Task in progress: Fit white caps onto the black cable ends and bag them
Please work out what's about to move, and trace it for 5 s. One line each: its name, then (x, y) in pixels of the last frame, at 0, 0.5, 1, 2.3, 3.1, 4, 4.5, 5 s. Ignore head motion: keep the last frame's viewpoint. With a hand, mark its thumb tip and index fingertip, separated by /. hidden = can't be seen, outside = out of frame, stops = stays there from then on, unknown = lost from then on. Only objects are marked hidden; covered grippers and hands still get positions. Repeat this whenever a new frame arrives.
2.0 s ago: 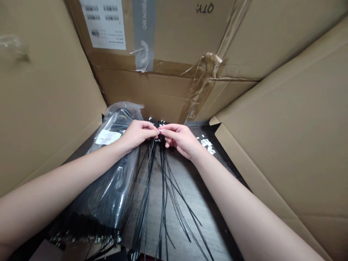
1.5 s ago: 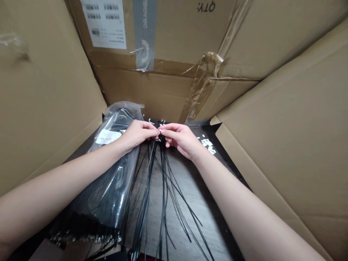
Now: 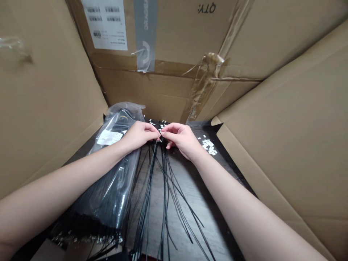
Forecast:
right hand: (159, 134)/(162, 132) (158, 135)/(160, 133) (157, 135)/(159, 135) (158, 133)/(161, 131) (157, 133)/(159, 132) (156, 131)/(159, 133) (157, 128)/(161, 132) (160, 127)/(163, 130)

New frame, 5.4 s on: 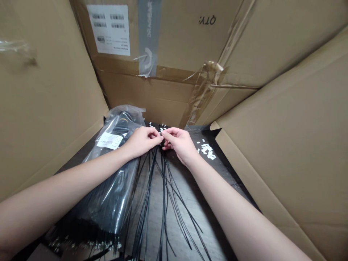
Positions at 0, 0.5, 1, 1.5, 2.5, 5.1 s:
bunch of black cables with white caps: (165, 181) (165, 181) (161, 182) (149, 182) (151, 186) (148, 187)
left hand: (161, 138)/(160, 143) (163, 136)/(161, 139) (152, 131)/(153, 123) (151, 132)/(156, 125) (47, 235)/(43, 245) outside/(16, 178)
right hand: (159, 131)/(162, 135) (169, 124)/(169, 126) (167, 132)/(165, 133) (160, 137)/(153, 134) (155, 144)/(157, 140) (153, 133)/(151, 145)

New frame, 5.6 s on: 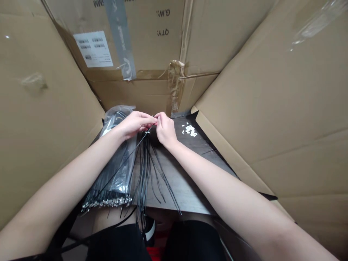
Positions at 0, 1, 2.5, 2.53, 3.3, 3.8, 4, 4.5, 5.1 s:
thin black cable: (121, 164) (118, 169) (115, 167) (115, 167) (112, 169) stops
left hand: (159, 124)/(156, 124) (155, 124)/(152, 124) (152, 125)/(151, 127) stops
right hand: (158, 118)/(154, 120) (153, 119)/(153, 123) (151, 121)/(153, 121) (151, 121)/(152, 121) stops

